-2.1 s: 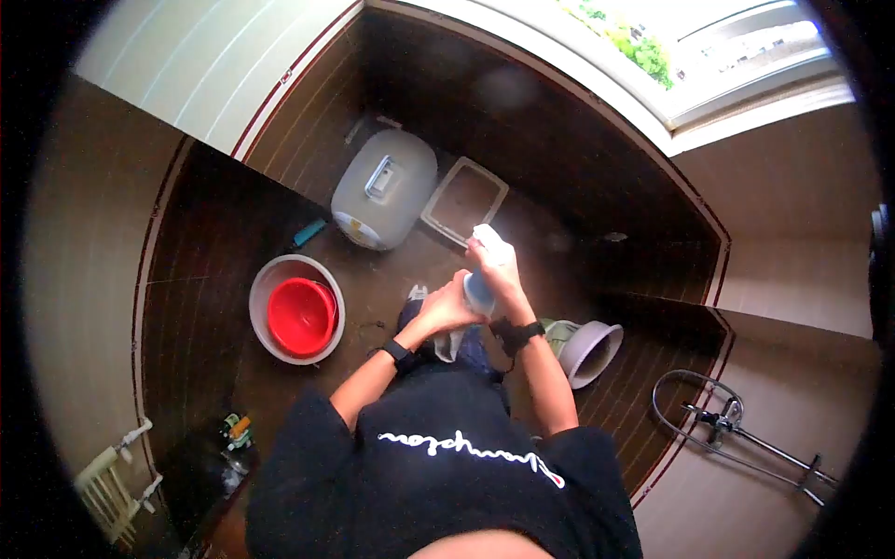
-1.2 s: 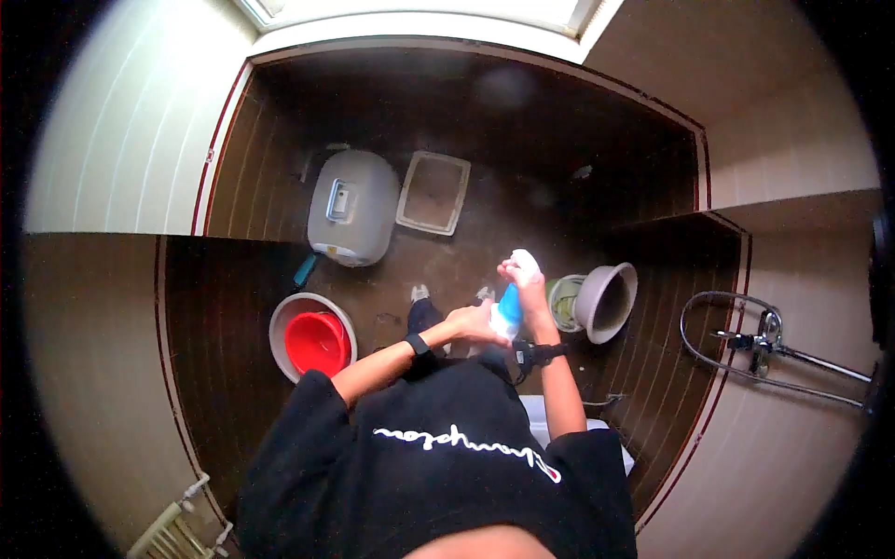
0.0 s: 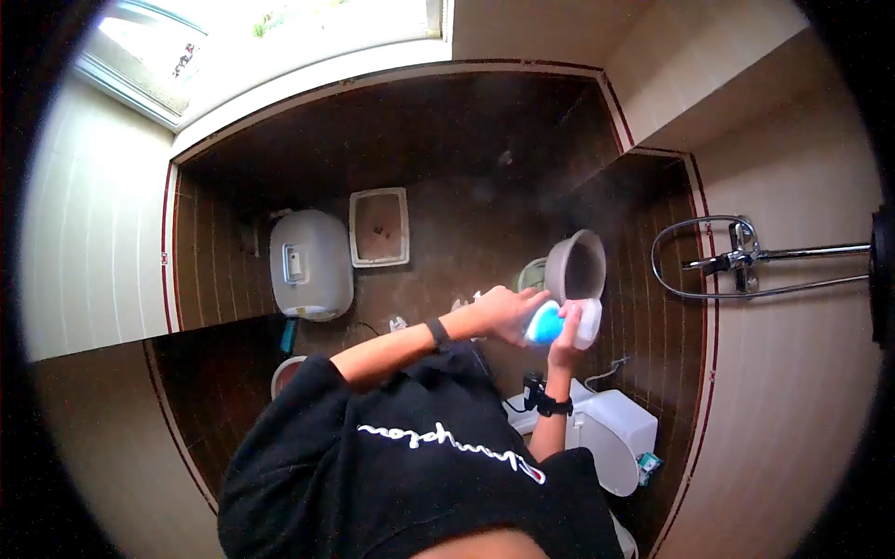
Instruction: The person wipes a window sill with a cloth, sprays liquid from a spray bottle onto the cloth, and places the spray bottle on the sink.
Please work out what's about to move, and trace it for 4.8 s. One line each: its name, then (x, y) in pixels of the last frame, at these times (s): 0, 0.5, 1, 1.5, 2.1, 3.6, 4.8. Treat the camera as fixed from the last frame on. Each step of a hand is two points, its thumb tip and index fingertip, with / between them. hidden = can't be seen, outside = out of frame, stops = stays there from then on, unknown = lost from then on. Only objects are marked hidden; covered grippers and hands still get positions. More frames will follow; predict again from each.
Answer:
blue and white spray bottle: (548, 324) (461, 314) (433, 355) (421, 380) (434, 367) (485, 349) (496, 411)
gray cloth: hidden hidden (420, 358) (411, 382) hidden hidden hidden
left hand: (523, 346)/(548, 292) (472, 337)/(456, 273) (442, 352)/(417, 299) (440, 373)/(404, 321) (434, 366)/(409, 313) (486, 376)/(477, 328) (477, 440)/(484, 399)
right hand: (576, 306)/(567, 311) (457, 320)/(457, 301) (445, 449)/(446, 394) (430, 491)/(421, 430) (460, 423)/(463, 391) (494, 322)/(490, 326) (511, 380)/(511, 370)

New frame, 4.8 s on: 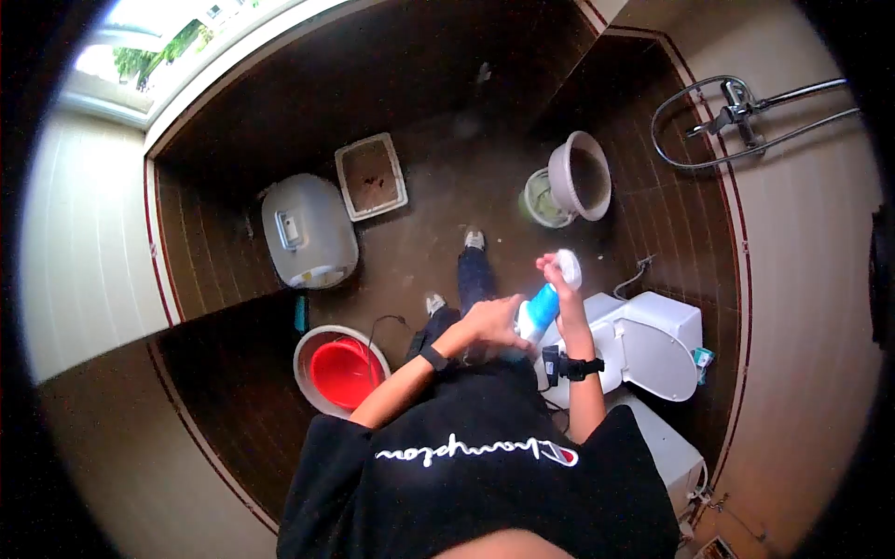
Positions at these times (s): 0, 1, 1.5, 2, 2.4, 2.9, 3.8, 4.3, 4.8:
blue and white spray bottle: (541, 309) (553, 314) (576, 352) (575, 351) (551, 411) (477, 430) (430, 412) (435, 424) (431, 422)
gray cloth: hidden (520, 330) (534, 362) (533, 402) (485, 436) (431, 458) hidden hidden hidden
left hand: (528, 349)/(523, 302) (547, 347)/(526, 288) (555, 382)/(553, 321) (570, 387)/(551, 321) (531, 442)/(546, 378) (469, 471)/(499, 398) unknown
right hand: (550, 265)/(546, 257) (594, 320)/(598, 301) (621, 339)/(616, 288) (594, 333)/(590, 303) (585, 413)/(535, 380) (460, 397)/(446, 342) (390, 329)/(367, 305) (378, 352)/(358, 324) (370, 347)/(352, 323)

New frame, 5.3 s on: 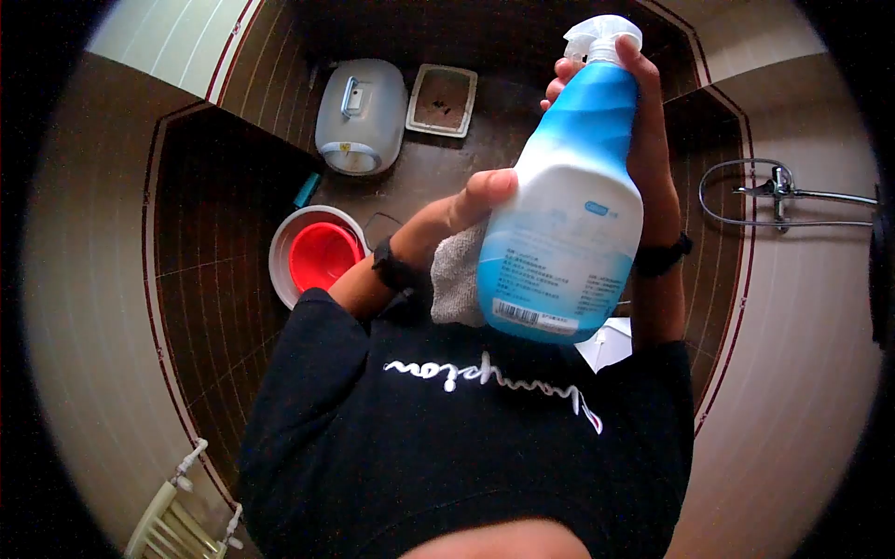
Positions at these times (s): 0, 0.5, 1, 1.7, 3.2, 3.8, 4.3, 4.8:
blue and white spray bottle: (572, 200) (579, 209) (580, 222) (575, 231) (545, 209) (482, 216) (479, 219) (454, 220)
gray cloth: hidden hidden hidden hidden (484, 260) (468, 247) (466, 247) (446, 251)
right hand: (635, 48)/(554, 70) (646, 62)/(567, 78) (674, 85)/(578, 89) (658, 88)/(593, 104) (536, 152)/(529, 152) (478, 188)/(482, 192) (473, 190)/(479, 199) (447, 190)/(451, 197)

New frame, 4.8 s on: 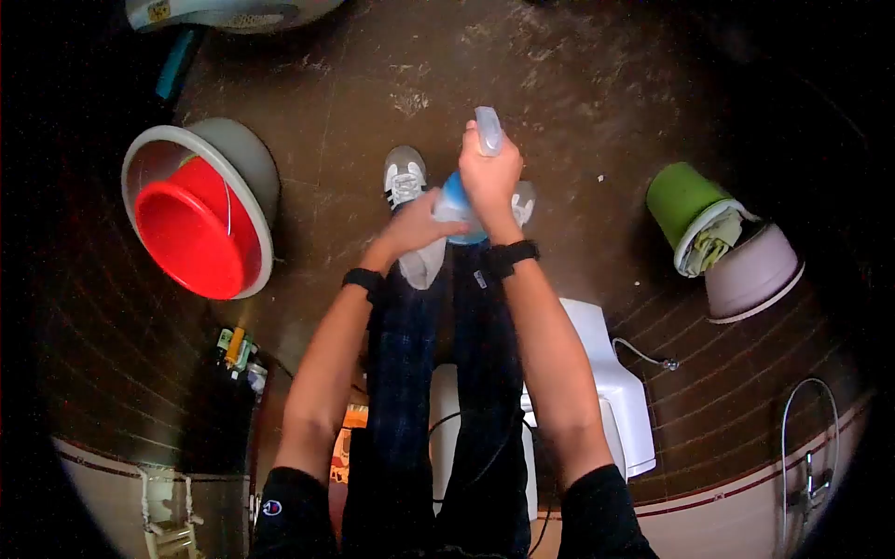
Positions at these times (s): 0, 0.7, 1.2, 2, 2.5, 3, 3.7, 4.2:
blue and white spray bottle: (460, 200) (471, 242) (489, 256) (424, 302) (431, 307) (416, 339) (340, 353) (337, 358)
gray cloth: (422, 261) (459, 309) (477, 311) (396, 344) (410, 347) (402, 379) (322, 379) (318, 377)
left hand: (467, 228)/(458, 203) (486, 269)/(465, 241) (503, 276)/(485, 249) (425, 323)/(418, 291) (439, 326)/(439, 299) (426, 359)/(424, 333) (340, 374)/(347, 357) (340, 371)/(345, 352)
right hand: (469, 124)/(472, 140) (445, 184)/(453, 175) (471, 211)/(477, 208) (414, 263)/(421, 255) (409, 266)/(422, 266) (393, 293)/(409, 289) (324, 312)/(335, 309) (327, 327)/(333, 325)

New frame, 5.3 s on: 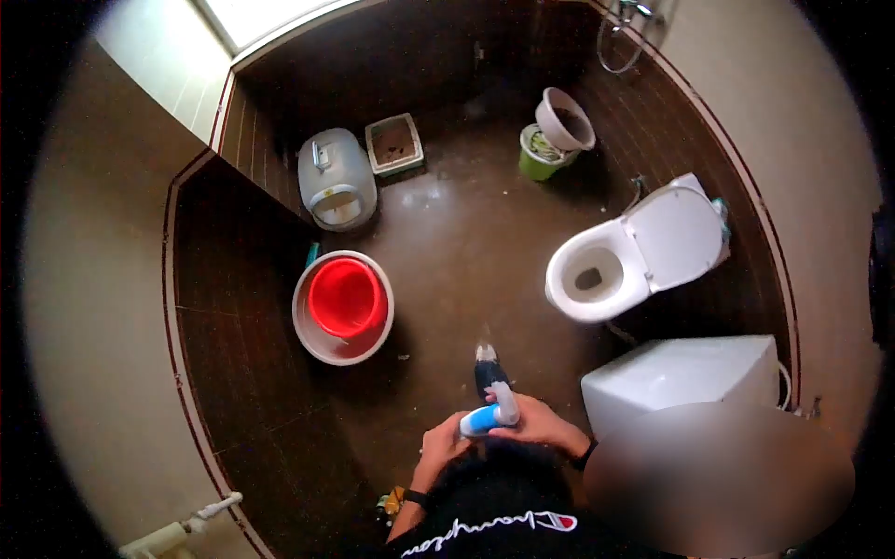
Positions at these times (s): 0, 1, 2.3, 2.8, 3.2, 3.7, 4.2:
blue and white spray bottle: (484, 419) outside outside outside (730, 558) (732, 557) outside
left hand: (474, 438)/(467, 413) outside outside outside outside outside outside
right hand: (492, 428)/(491, 391) outside/(583, 554) (722, 558)/(726, 558) (728, 557)/outside (727, 552)/(724, 556) (729, 552)/(728, 556) outside

